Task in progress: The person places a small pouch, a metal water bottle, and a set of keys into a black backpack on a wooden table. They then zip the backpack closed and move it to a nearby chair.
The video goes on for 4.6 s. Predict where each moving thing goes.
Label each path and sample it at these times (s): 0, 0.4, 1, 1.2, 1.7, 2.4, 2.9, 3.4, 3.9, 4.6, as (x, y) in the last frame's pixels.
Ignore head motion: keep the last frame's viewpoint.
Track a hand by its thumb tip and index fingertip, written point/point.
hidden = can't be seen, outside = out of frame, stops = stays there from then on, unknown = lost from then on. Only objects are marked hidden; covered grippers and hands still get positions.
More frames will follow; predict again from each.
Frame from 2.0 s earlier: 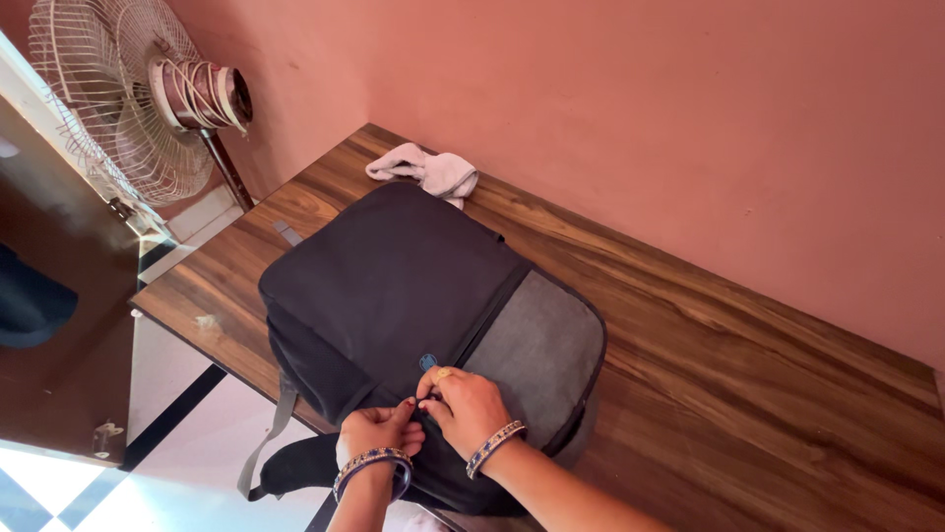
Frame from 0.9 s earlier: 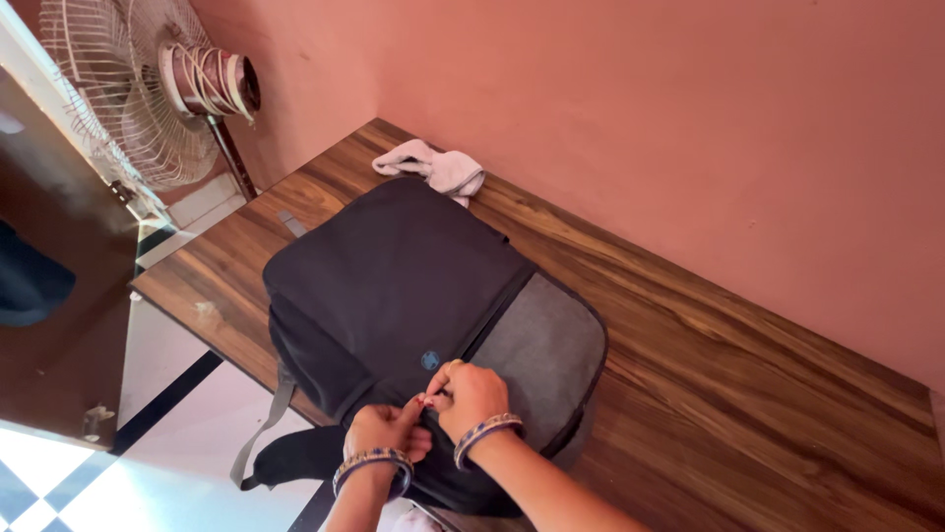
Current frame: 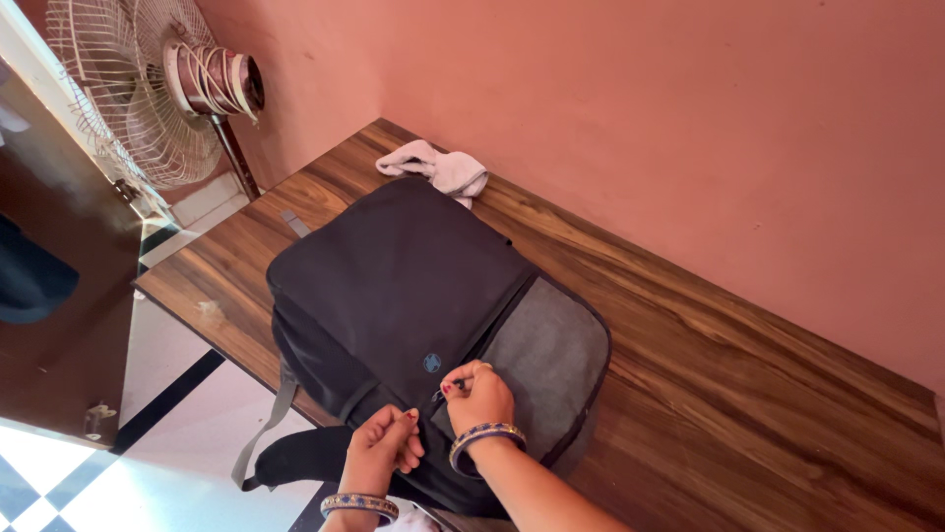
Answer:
left hand: (411, 407)/(415, 430) (429, 400)/(422, 375) (430, 403)/(419, 379) (424, 400)/(417, 383) (421, 403)/(418, 387) (467, 379)/(472, 369) (474, 372)/(479, 372) (480, 367)/(486, 363) (491, 350)/(500, 340) (477, 369)/(460, 346)
right hand: (448, 383)/(451, 381) (446, 396)/(446, 389) (437, 401)/(440, 389) (432, 398)/(443, 391) (459, 366)/(468, 367) (474, 385)/(502, 362) (448, 383)/(476, 404) (452, 403)/(465, 413) (476, 361)/(508, 350) (479, 350)/(492, 352)

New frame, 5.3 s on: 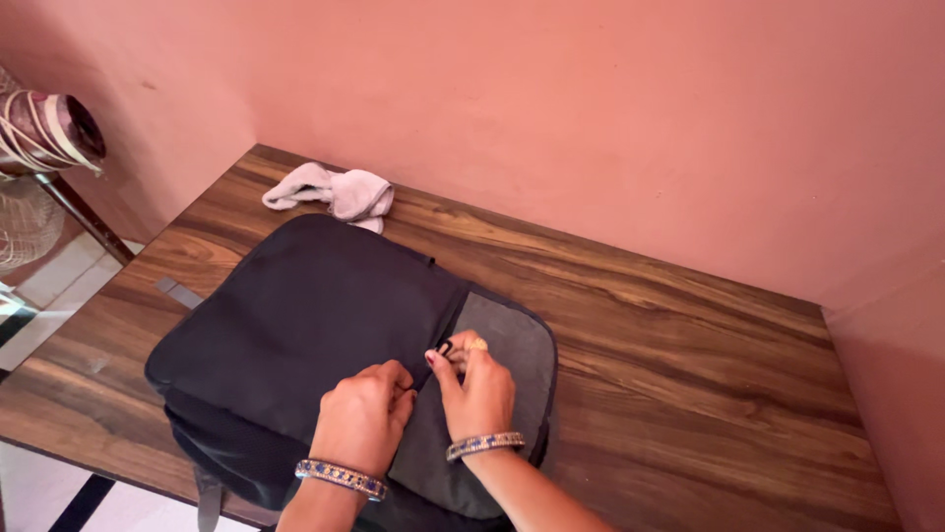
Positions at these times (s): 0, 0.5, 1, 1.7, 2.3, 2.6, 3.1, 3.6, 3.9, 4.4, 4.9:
black and grey backpack: (354, 364) (337, 359) (329, 352) (331, 345) (334, 344) (337, 348) (337, 349) (341, 325) (359, 336) stops
pale pink cloth: (337, 194) (337, 194) (337, 194) (337, 194) (337, 194) (337, 194) (337, 194) (337, 194) (337, 194) (321, 215) (326, 249)
left hand: (408, 394)/(403, 387) (417, 393)/(402, 365) (426, 364)/(418, 342) (439, 351)/(420, 314) (438, 342)/(429, 330) (438, 350)/(429, 332) (440, 353)/(428, 335) (412, 345)/(416, 347) (337, 223)/(326, 199) (355, 220)/(356, 202) (331, 285)/(313, 257)
right hand: (429, 351)/(446, 353) (427, 344)/(437, 346) (429, 343)/(442, 347) (442, 314)/(456, 321) (455, 296)/(473, 301) (462, 287)/(476, 291) (462, 292)/(477, 294) (455, 267)/(456, 256) (353, 287)/(369, 252) (359, 299)/(377, 269) (431, 256)/(428, 244)

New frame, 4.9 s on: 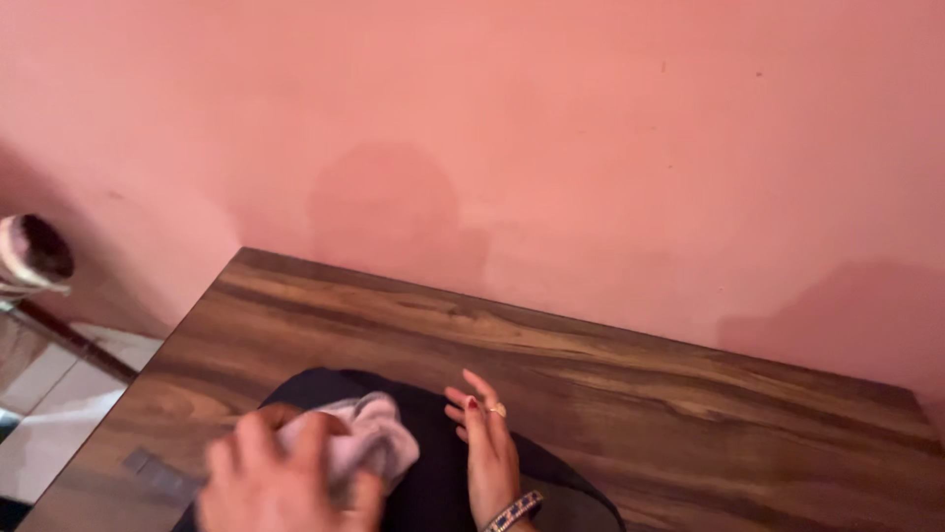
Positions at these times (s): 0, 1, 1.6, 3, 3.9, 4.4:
black and grey backpack: (421, 473) (421, 473) (421, 473) (421, 473) outside outside
pale pink cloth: (347, 440) (256, 527) outside hidden outside outside
left hand: (356, 480)/(330, 443) outside/(263, 511) outside outside outside outside
right hand: (474, 405)/(467, 378) outside/(399, 496) outside/(511, 496) outside outside outside

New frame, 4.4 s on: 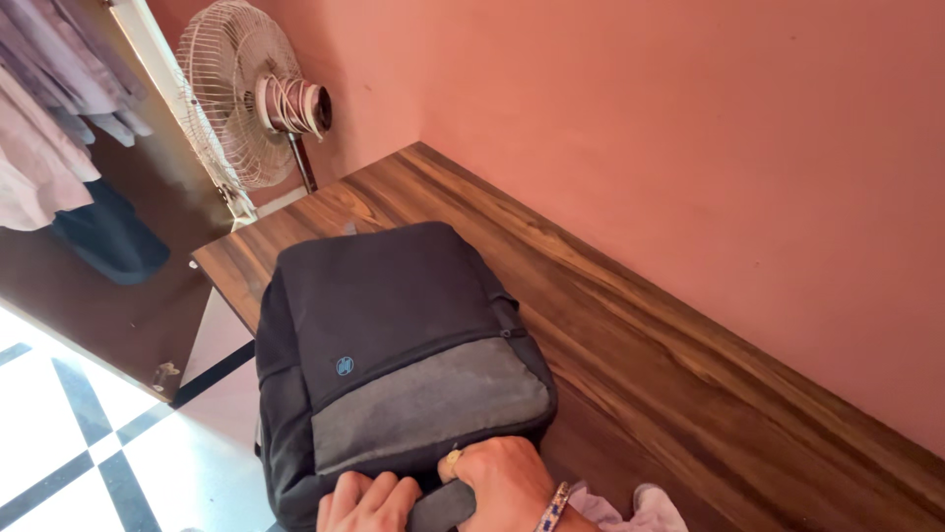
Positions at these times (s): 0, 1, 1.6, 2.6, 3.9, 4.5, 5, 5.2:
black and grey backpack: (399, 369) (311, 379) outside outside outside outside outside outside
left hand: (407, 507)/(409, 494) (37, 421)/outside unknown
right hand: (453, 519)/(446, 475) outside unknown

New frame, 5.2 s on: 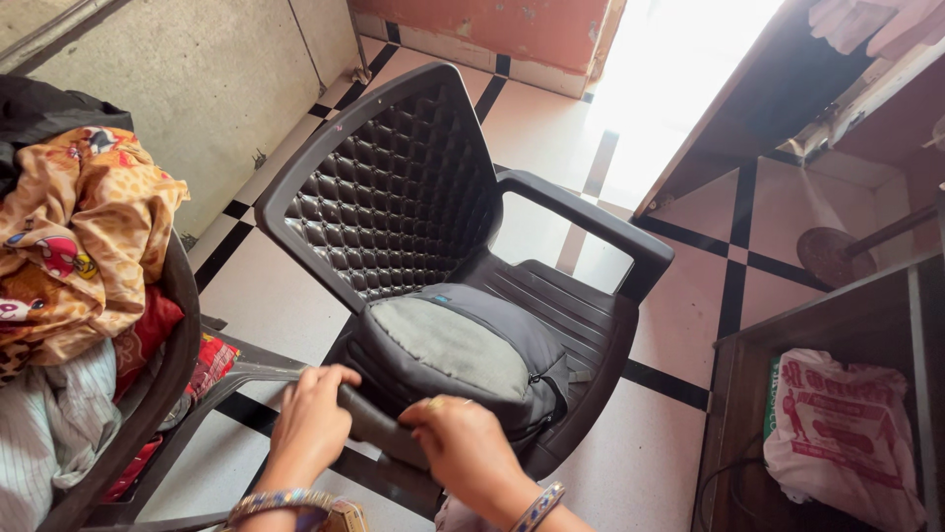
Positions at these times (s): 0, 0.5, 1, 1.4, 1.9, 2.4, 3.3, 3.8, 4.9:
black and grey backpack: (458, 366) (452, 372) (448, 375) (480, 351) (472, 302) (455, 297) (486, 300) (441, 298) (473, 309)
left hand: (330, 413)/(351, 378) (417, 333)/(382, 304) (393, 336)/(343, 307) (442, 289)/(437, 250) (426, 206)/(459, 195) (389, 300)/(366, 229) (410, 303)/(396, 274) (359, 291)/(319, 246) (442, 321)/(406, 287)
right hand: (421, 429)/(408, 415) (493, 388)/(526, 377) (495, 404)/(503, 451) (441, 441)/(457, 399) (415, 388)/(417, 373) (431, 391)/(439, 366) (433, 302)/(438, 265) (404, 293)/(397, 256) (462, 282)/(464, 283)

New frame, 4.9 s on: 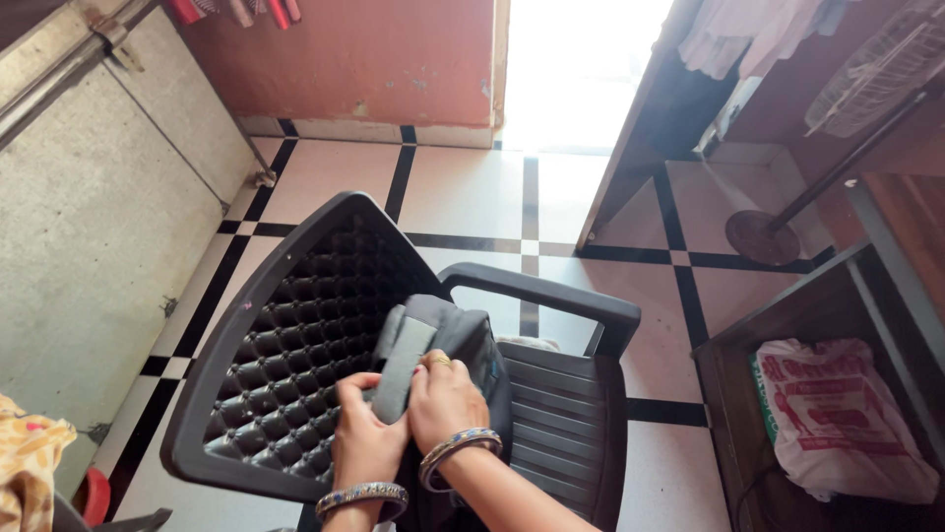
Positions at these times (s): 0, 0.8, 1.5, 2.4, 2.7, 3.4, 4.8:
black and grey backpack: (440, 384) (434, 351) (452, 377) (477, 380) (490, 390) (520, 375) outside
left hand: (416, 404)/(376, 385) (413, 358)/(429, 349) (377, 392)/(388, 360) (452, 407)/(442, 377) (460, 404)/(453, 382) (507, 394)/(511, 349) outside
right hand: (420, 365)/(425, 363) (399, 345)/(430, 347) (416, 366)/(442, 359) (488, 406)/(495, 371) (500, 410)/(501, 376) (531, 408)/(553, 372) outside

